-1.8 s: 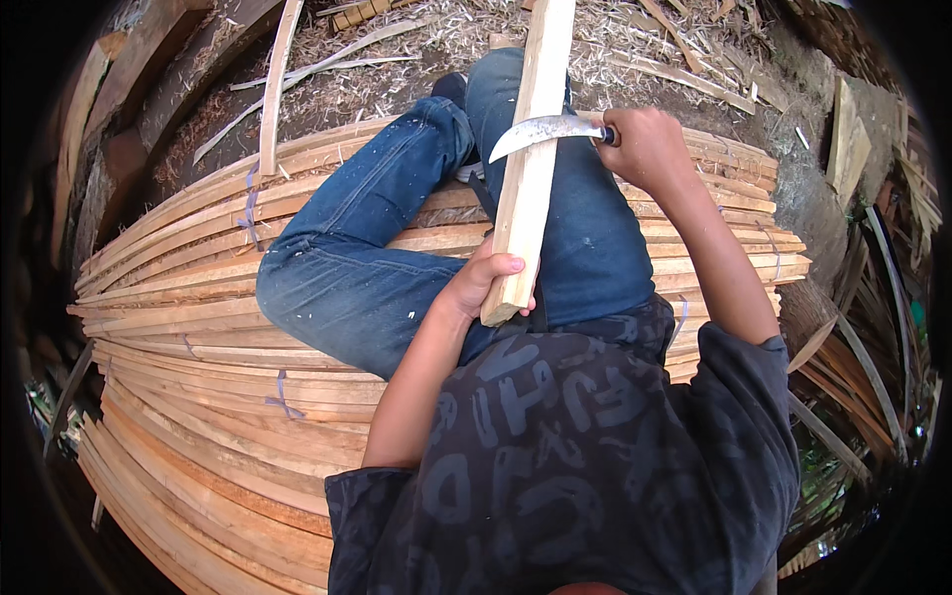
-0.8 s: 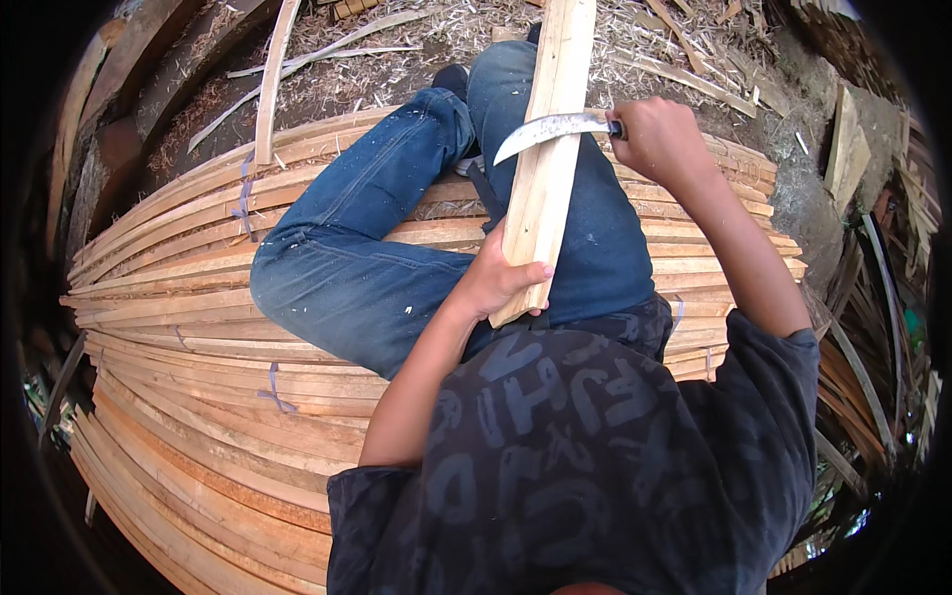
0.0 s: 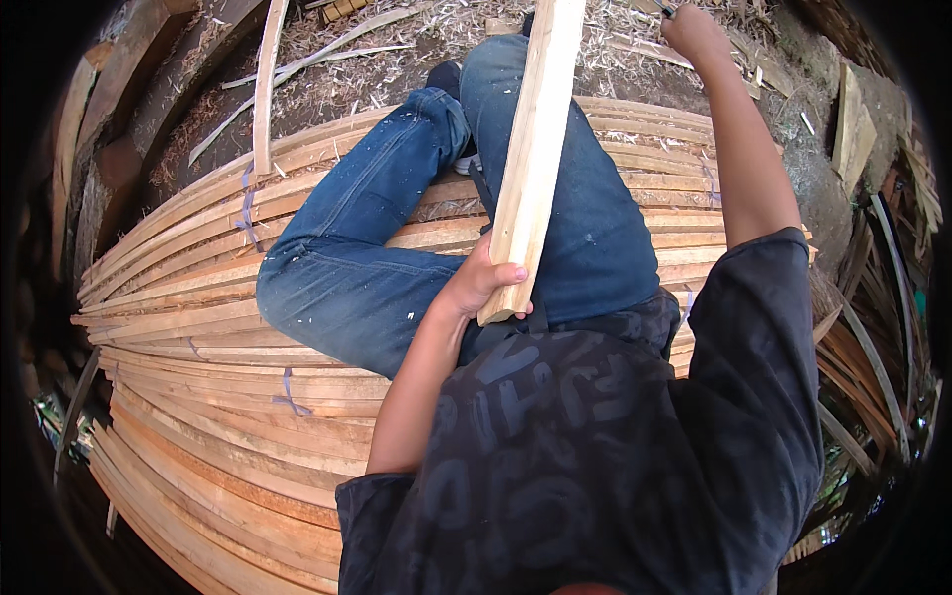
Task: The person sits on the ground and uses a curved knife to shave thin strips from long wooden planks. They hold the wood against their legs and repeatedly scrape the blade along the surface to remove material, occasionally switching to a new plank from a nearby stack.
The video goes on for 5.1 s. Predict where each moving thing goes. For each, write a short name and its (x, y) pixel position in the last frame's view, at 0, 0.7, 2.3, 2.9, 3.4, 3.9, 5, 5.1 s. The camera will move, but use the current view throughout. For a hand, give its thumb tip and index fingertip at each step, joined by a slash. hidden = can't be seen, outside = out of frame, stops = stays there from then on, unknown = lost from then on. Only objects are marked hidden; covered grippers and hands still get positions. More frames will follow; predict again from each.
curved knife: (657, 7) (579, 46) (522, 146) (542, 43) (525, 46) (750, 82) (587, 140) (597, 141)
short pale wooden stick: (537, 146) (525, 145) (513, 135) (509, 149) (506, 151) (510, 142) (325, 61) (318, 56)
left hand: (528, 268)/(530, 233) (512, 262)/(527, 250) (491, 253)/(505, 212) (491, 258)/(523, 226) (471, 236)/(527, 217) (473, 239)/(529, 220) (354, 111)/(341, 110) (351, 113)/(333, 113)
right hand: (665, 20)/(675, 21) (626, 66)/(628, 63) (570, 141)/(583, 137) (605, 69)/(616, 73) (568, 59)/(569, 48) (734, 96)/(744, 106) (606, 156)/(617, 164) (610, 153)/(621, 162)

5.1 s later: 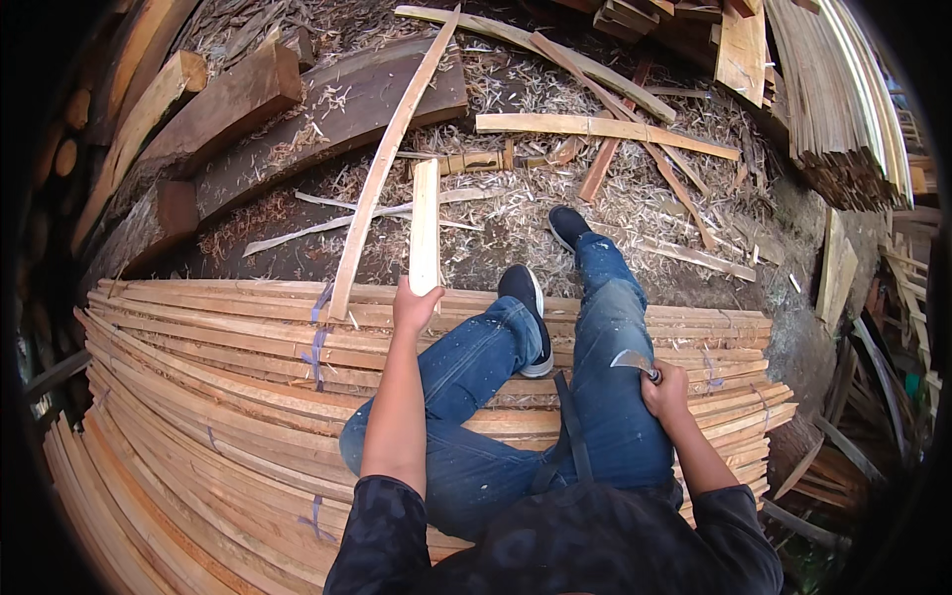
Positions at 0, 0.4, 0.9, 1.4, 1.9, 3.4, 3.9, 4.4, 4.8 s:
curved knife: (637, 361) (666, 383) (670, 412) (666, 414) (653, 410) (623, 350) (613, 337) stops
short pale wooden stick: (425, 226) (424, 230) (429, 200) (427, 195) stops
left hand: (440, 290)/(421, 281) (421, 288)/(401, 271) (417, 254)/(399, 225) (420, 253)/(397, 229) (428, 219)/(413, 197) (386, 428)/(354, 414) (378, 427)/(354, 412) stops
right hand: (646, 373)/(651, 379) (665, 382)/(671, 391) (661, 402)/(674, 413) (657, 398)/(671, 407) (651, 395)/(662, 402) (625, 367)/(630, 369) (616, 352)/(620, 358) (615, 349)/(616, 353) (614, 349)/(615, 352)

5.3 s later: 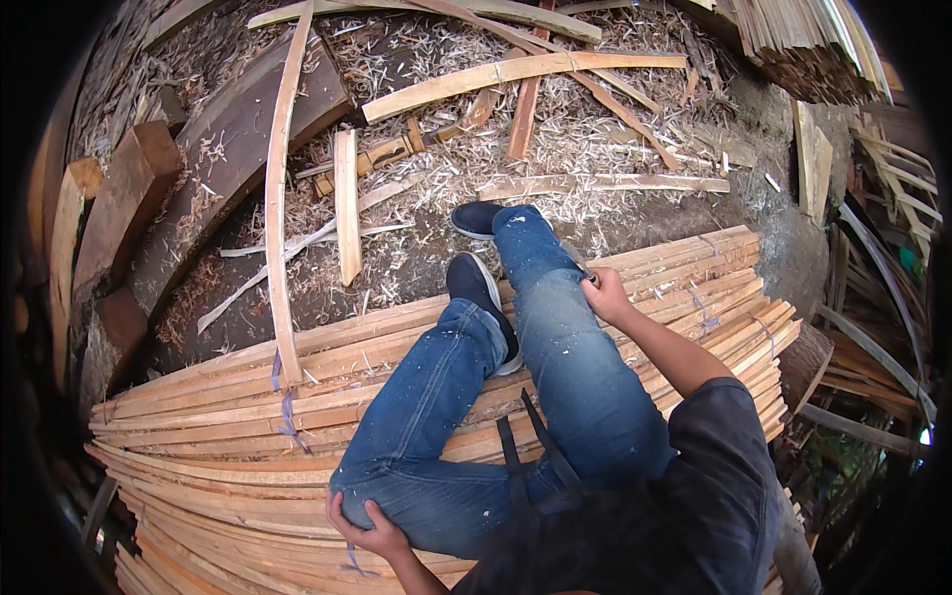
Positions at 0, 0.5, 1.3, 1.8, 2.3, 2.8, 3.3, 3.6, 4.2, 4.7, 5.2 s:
curved knife: (577, 263) (549, 130) (542, 122) (559, 163) (593, 170) (700, 234) (694, 289) (653, 382) (509, 517) (477, 527) (426, 507)
reddish-brown wooden plank: (528, 92) (528, 92) (525, 97) (531, 132) (558, 187) (608, 294) (621, 365) (560, 490) outside outside outside
curved light tan wooden slat: (524, 67) (524, 67) (524, 67) (500, 106) (517, 80) (519, 111) stops
left hand: (367, 501)/(340, 496) (371, 509)/(337, 507) (372, 500)/(334, 494) (379, 484)/(347, 476) (380, 479)/(350, 476) (381, 474)/(350, 472) (376, 471)/(347, 469) (393, 487)/(353, 490) (521, 553)/(512, 566) outside (452, 584)/(418, 579)
right hand: (578, 279)/(585, 283) (534, 153)/(558, 167) (522, 153)/(536, 160) (536, 193)/(545, 196) (566, 217)/(579, 217) (675, 277)/(655, 268) (663, 335)/(659, 318) (606, 426)/(623, 420) (499, 536)/(512, 533) (488, 551)/(515, 535) (461, 515)/(489, 488)

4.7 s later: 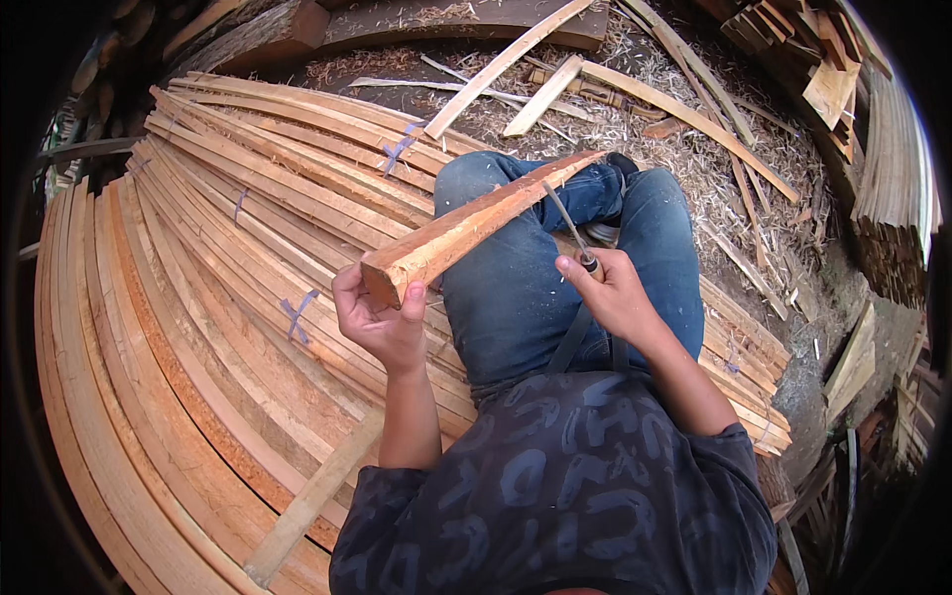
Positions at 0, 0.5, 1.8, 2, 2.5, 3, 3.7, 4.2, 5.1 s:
curved knife: (570, 226) (499, 230) (522, 227) (525, 231) (535, 207) (532, 209) (615, 108) (525, 229) (533, 177)
reddish-brown wooden plank: (476, 220) (503, 226) (519, 198) (521, 191) (522, 199) (522, 190) stops
left hand: (414, 284)/(363, 264) (424, 344)/(396, 311) (494, 313)/(453, 305) (497, 311)/(458, 305) (497, 313)/(461, 309) (496, 313)/(460, 306) (494, 314)/(455, 302) (492, 313)/(454, 301) (495, 306)/(452, 293)
right hand: (552, 266)/(572, 289) (530, 249)/(559, 261) (549, 238)/(595, 233) (545, 251)/(590, 246) (551, 224)/(595, 220) (552, 226)/(592, 239) (615, 154)/(637, 171) (546, 247)/(585, 244) (560, 203)/(604, 217)

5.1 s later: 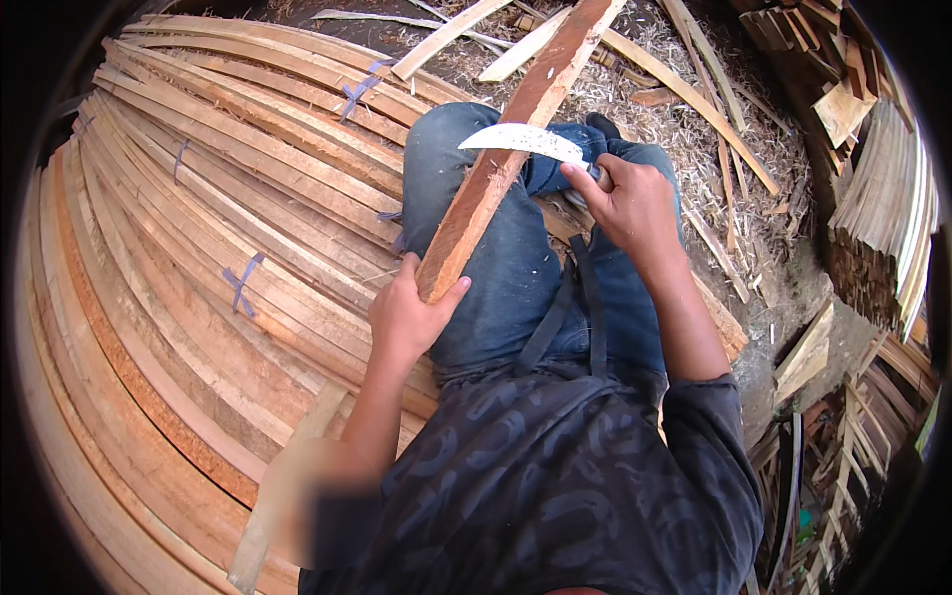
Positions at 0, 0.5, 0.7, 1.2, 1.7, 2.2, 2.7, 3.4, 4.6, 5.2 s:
curved knife: (530, 140) (550, 135) (537, 99) (562, 66) (663, 28) (689, 16) (653, 19) (652, 184) (635, 182) (636, 175)
reddish-brown wooden plank: (506, 149) (509, 152) (498, 152) (491, 158) (504, 148) (501, 129) (496, 123) (435, 118) (520, 95) (530, 83)
left hand: (467, 282)/(415, 261) (461, 281)/(423, 265) (468, 278)/(432, 268) (463, 275)/(429, 270) (462, 276)/(427, 272) (461, 276)/(424, 271) (461, 276)/(417, 275) (406, 268)/(400, 266) (462, 87)/(453, 67) (484, 68)/(468, 50)
right hand: (560, 176)/(605, 198) (581, 149)/(627, 171) (575, 115)/(621, 138) (576, 106)/(624, 124) (642, 50)/(665, 93) (682, 46)/(694, 94) (661, 55)/(690, 96) (662, 206)/(669, 243) (647, 198)/(661, 223) (646, 188)/(657, 219)

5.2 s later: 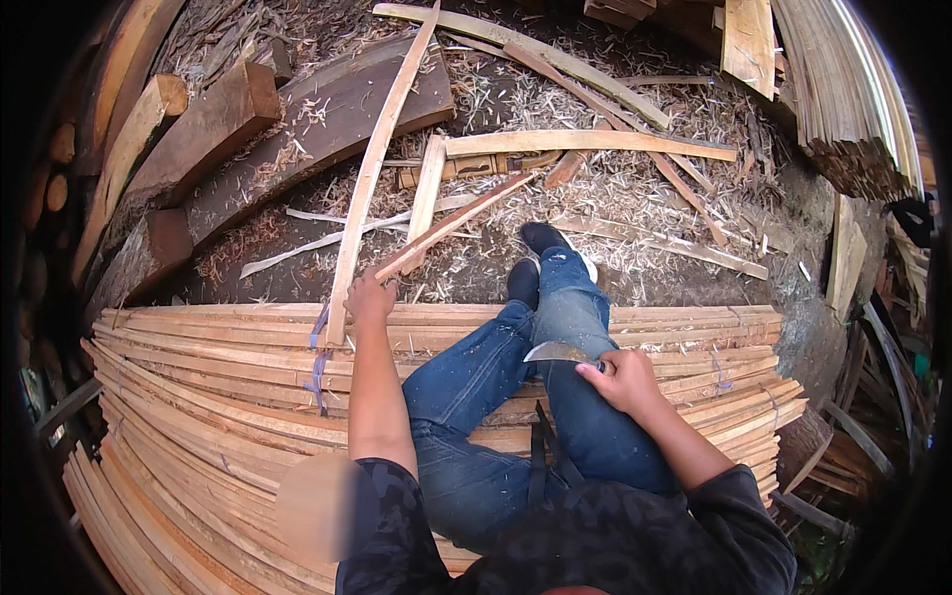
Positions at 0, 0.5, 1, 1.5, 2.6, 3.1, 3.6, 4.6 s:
curved knife: (565, 353) (554, 340) (680, 289) (626, 133) (642, 99) (662, 184) (621, 463) (496, 483)
reddish-brown wooden plank: (451, 223) (455, 233) (444, 242) stops
long pale plank with bark edge: (533, 45) (533, 45) (533, 45) (533, 45) (585, 73) (578, 81) (561, 416) (398, 482)
left hand: (393, 285)/(370, 271) (385, 308)/(357, 284) (429, 363)/(399, 328) (397, 398)/(377, 380) (377, 396)/(368, 391) (424, 390)/(409, 375) (552, 504)/(534, 473) outside
right hand: (577, 369)/(606, 375) (571, 365)/(603, 367) (661, 309)/(669, 323) (637, 155)/(647, 157) (646, 114)/(654, 106) (658, 194)/(663, 202) (590, 422)/(580, 438) (519, 501)/(532, 510)

